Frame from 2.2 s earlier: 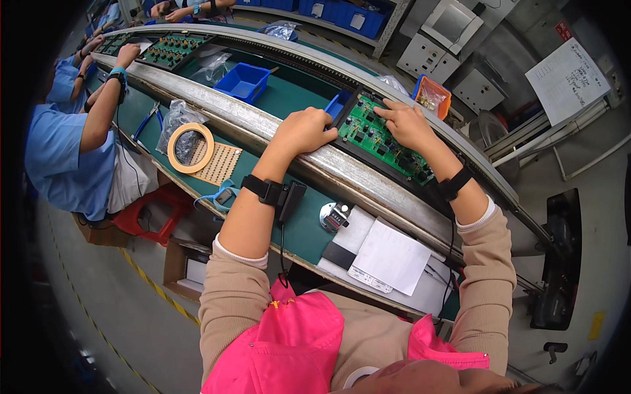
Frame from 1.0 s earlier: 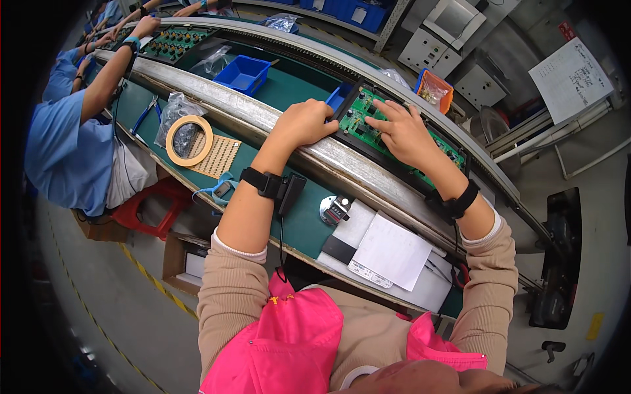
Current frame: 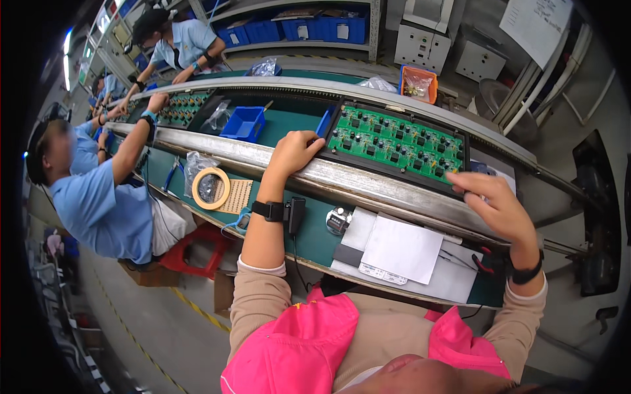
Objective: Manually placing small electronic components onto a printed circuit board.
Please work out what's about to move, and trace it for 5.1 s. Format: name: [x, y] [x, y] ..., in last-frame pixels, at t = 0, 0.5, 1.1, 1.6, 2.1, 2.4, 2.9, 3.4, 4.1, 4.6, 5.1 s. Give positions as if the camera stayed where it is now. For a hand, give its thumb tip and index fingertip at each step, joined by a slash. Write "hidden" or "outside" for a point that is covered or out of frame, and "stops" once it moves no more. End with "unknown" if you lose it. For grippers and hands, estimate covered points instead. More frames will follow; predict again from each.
black carrier tray with green circuit boards: [396, 143] [415, 150] [465, 169] [476, 175] [477, 182] [500, 185] stops
black carrier tray with green circuit boards: [181, 107] [181, 107] [181, 107] [181, 107] [181, 107] [181, 107] [181, 107] [181, 107] [181, 107] [221, 108] [238, 112]
left hand: [322, 142]/[316, 142] [319, 146]/[320, 142] [368, 160]/[378, 156] [390, 170]/[405, 164] [396, 174]/[411, 168] [391, 179]/[408, 170] [355, 214]/[364, 202] [333, 207]/[338, 204] [307, 173]/[310, 170] [255, 141]/[245, 132] [267, 144]/[265, 136]
right hand: [472, 197]/[453, 176] [510, 211]/[501, 199] [489, 223]/[480, 213] [510, 264]/[509, 246] [480, 281]/[477, 262] [456, 287]/[449, 267] [443, 284]/[437, 262] [419, 274]/[412, 253] [440, 256]/[436, 234] [426, 208]/[423, 182] [433, 214]/[431, 188]

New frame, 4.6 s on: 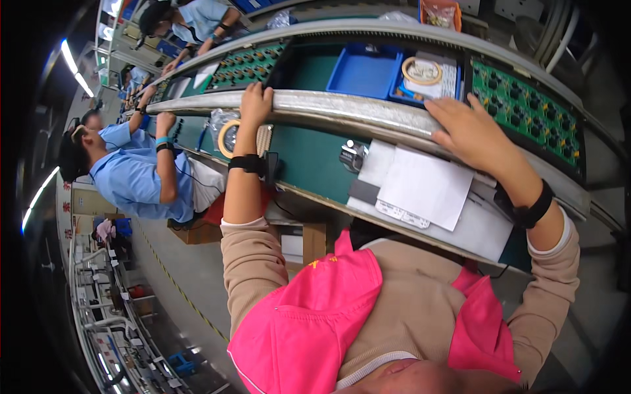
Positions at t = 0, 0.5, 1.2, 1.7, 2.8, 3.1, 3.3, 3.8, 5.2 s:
black carrier tray with green circuit boards: [246, 66] [258, 64] [353, 59] [352, 67] [355, 67] [357, 67] [357, 66] [359, 69] [342, 62]
left hand: [270, 86]/[261, 80] [281, 87]/[280, 80] [298, 61]/[305, 53] [273, 81]/[271, 78] [276, 81]/[273, 78] [280, 80]/[275, 74] [280, 79]/[277, 72] [277, 79]/[276, 73] [287, 78]/[286, 72]
right hand: [439, 132]/[434, 102] [450, 140]/[448, 111] [478, 160]/[469, 138] [481, 165]/[470, 145] unknown

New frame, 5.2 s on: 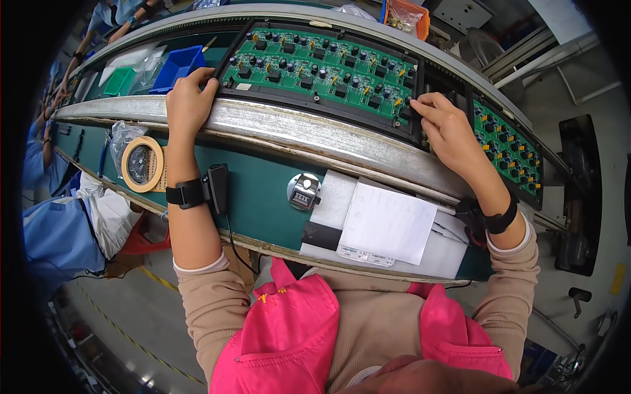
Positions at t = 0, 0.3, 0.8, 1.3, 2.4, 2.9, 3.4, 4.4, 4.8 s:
black carrier tray with green circuit boards: [320, 73] [323, 72] [326, 71] [329, 71] [334, 72] stops
left hand: [212, 79]/[211, 70] [214, 80]/[212, 70] [218, 79]/[215, 68] [222, 79]/[220, 70] stops
right hand: [426, 119]/[414, 101] [427, 117]/[415, 100] [426, 115]/[418, 99] [430, 120]/[421, 104] [424, 71]/[426, 72] [425, 75]/[430, 74] [420, 62]/[431, 64] [403, 62]/[405, 62] [401, 65]/[404, 63]

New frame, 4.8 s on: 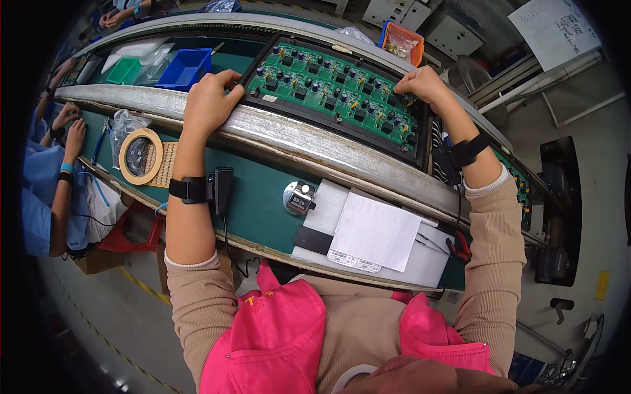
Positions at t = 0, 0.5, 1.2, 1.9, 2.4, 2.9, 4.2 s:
right hand: [396, 90]/[398, 89] [396, 90]/[401, 90] [418, 113]/[410, 101] [416, 128]/[394, 112] [416, 133]/[394, 119] [416, 125]/[396, 111] [392, 118]/[370, 106]

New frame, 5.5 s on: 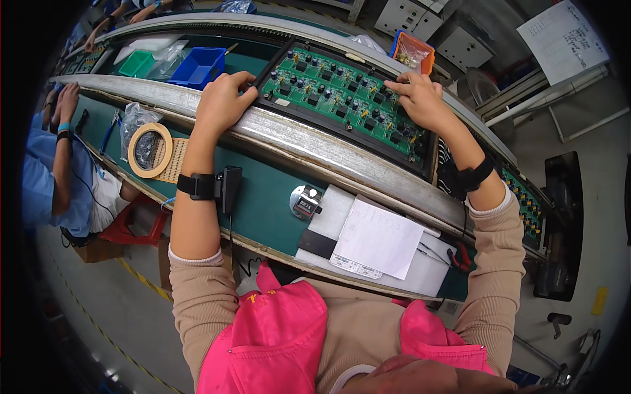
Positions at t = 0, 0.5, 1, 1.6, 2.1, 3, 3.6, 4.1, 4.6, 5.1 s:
right hand: [405, 99]/[387, 86] [403, 104]/[386, 92] [403, 104]/[386, 92] [382, 88]/[366, 76] [377, 87]/[362, 76] [376, 110]/[354, 98] [375, 114]/[352, 102] [362, 103]/[337, 90] [348, 98]/[328, 86] [377, 100]/[355, 80]

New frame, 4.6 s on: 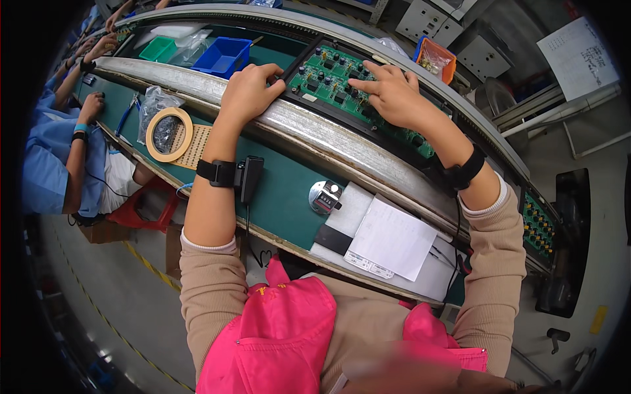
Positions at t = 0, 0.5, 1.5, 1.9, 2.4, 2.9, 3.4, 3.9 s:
black carrier tray with green circuit boards: [374, 99] [373, 100] [384, 108] [383, 108] [389, 108] stops
left hand: [281, 81]/[280, 74] [283, 81]/[280, 74] [328, 112]/[322, 76] [327, 112]/[324, 76] [327, 111]/[329, 77] [330, 111]/[331, 81] [336, 56]/[344, 53] [363, 62]/[353, 56]
right hand: [373, 97]/[353, 84] [402, 102]/[381, 80] [451, 219]/[456, 189] [450, 219]/[455, 189] [449, 218]/[454, 189] [450, 215]/[456, 187] [469, 204]/[474, 180] [469, 192]/[470, 181]

